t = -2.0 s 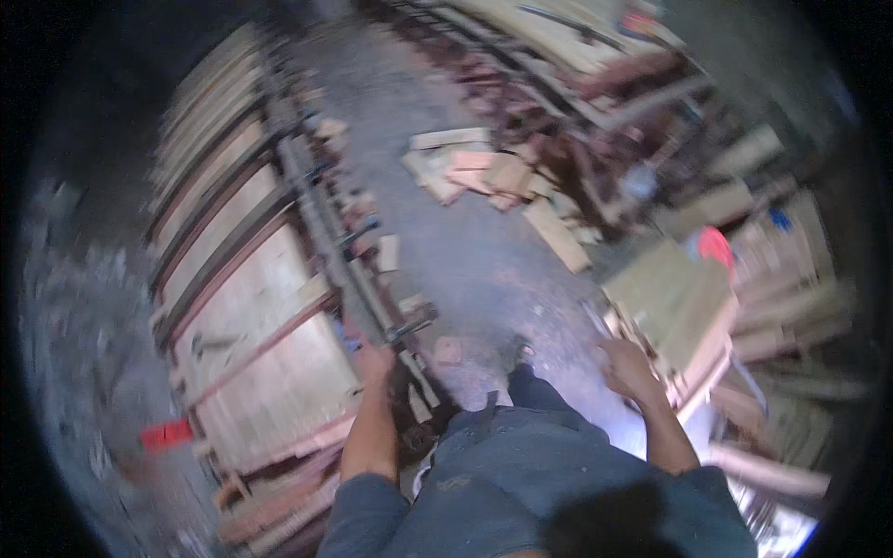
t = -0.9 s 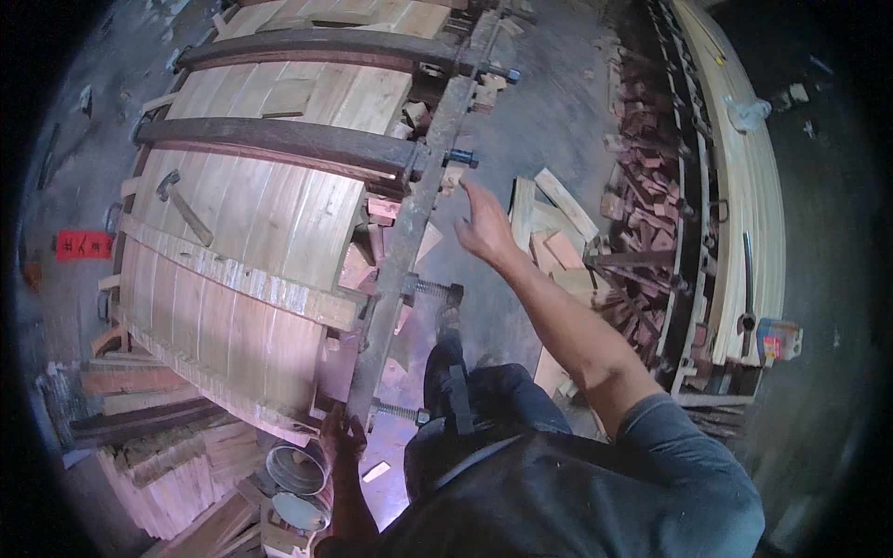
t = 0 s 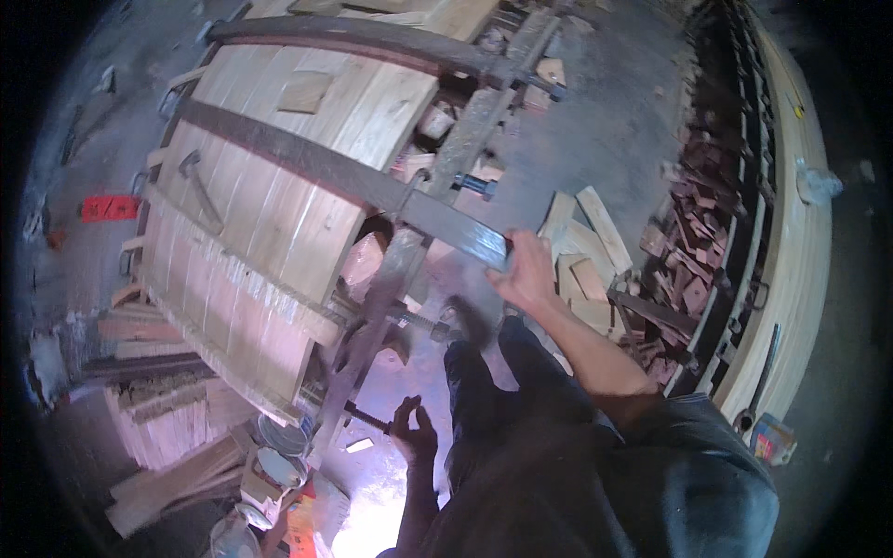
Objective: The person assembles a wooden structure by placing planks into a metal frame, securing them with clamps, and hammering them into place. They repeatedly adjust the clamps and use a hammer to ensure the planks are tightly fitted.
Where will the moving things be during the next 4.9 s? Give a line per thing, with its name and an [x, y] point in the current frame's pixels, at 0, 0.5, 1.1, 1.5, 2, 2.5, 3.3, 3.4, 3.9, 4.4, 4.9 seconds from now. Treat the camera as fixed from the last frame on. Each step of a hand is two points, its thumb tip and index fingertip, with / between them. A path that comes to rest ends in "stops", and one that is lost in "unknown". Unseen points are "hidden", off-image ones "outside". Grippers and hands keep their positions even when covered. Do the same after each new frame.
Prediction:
long dark metal clamp bar: [342, 174] [393, 215] [472, 243] [437, 226] [427, 232] [488, 295] [548, 310] [553, 319] [551, 332] [523, 320] [505, 354]
left hand: [417, 409]/[416, 402] [399, 228]/[405, 223] [471, 239]/[473, 235] [553, 295]/[551, 285] [492, 270]/[488, 266] [438, 225]/[451, 229] [509, 248]/[518, 249] [516, 264]/[523, 265] [509, 270]/[513, 268] [515, 251]/[506, 255] [524, 296]/[523, 298]
right hand: [494, 272]/[509, 240] [492, 269]/[488, 232] [626, 342]/[633, 313] [580, 327]/[575, 291] [568, 330]/[569, 301] [523, 301]/[529, 267] [594, 327]/[601, 300] [601, 340]/[605, 311] [588, 344]/[598, 317] [557, 318]/[567, 290] [549, 361]/[565, 335]

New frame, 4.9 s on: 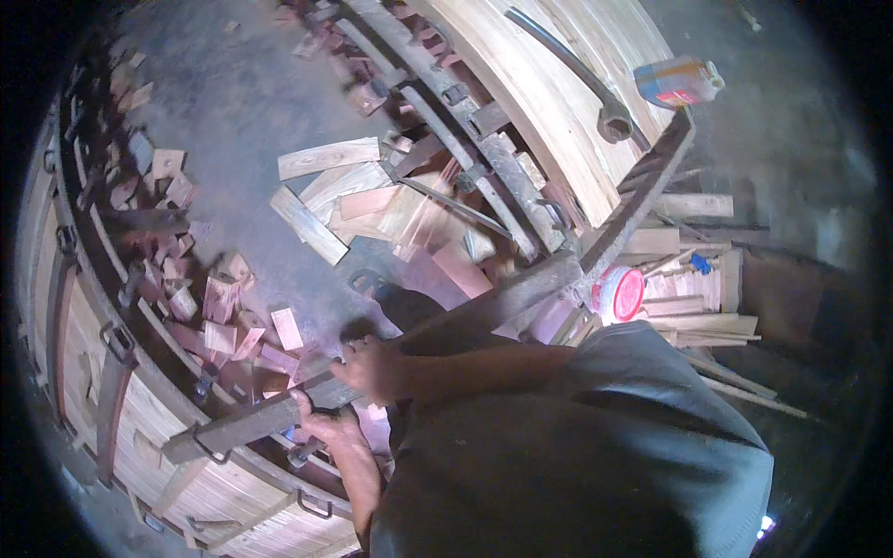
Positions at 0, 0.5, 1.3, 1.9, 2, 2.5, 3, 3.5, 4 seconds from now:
long dark metal clamp bar: [374, 365] [300, 417] [300, 534] [332, 532] [335, 530] [328, 531] [318, 545] stops
left hand: [290, 392]/[301, 376] [332, 390]/[342, 369] [316, 510]/[308, 497] [333, 514]/[324, 521] [344, 500]/[333, 510] [384, 484]/[363, 497] [275, 477]/[270, 499] [188, 445]/[193, 465] [193, 440]/[195, 461]
right hand: [366, 381]/[345, 358] [502, 349]/[458, 331] [413, 461]/[370, 450] [366, 512]/[342, 517] [378, 485]/[352, 486] [424, 388]/[395, 380] [300, 345]/[279, 328] [126, 363]/[101, 357] [125, 375]/[107, 341]

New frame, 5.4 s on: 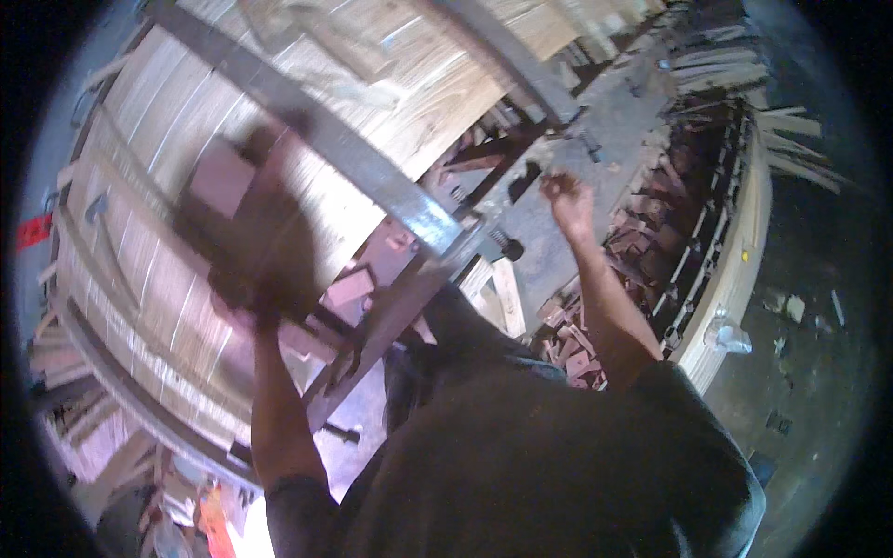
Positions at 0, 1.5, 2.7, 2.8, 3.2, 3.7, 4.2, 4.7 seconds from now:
wooden-handled hammer: [110, 254] [110, 254] [113, 260] [116, 253] [102, 256] [614, 238] [557, 194] [577, 196]
left hand: [261, 270]/[227, 267] [344, 146]/[291, 150] [138, 297]/[130, 296] [140, 292]/[132, 290] [130, 278]/[121, 273] [515, 298]/[511, 254] [447, 268]/[449, 260] [372, 331]/[365, 310]
right hand: [545, 183]/[544, 175] [498, 91]/[520, 74] [373, 320]/[365, 307] [388, 317]/[381, 304] [381, 327]/[372, 311] [583, 211]/[579, 206] [551, 185]/[542, 181] [564, 177]/[561, 176]

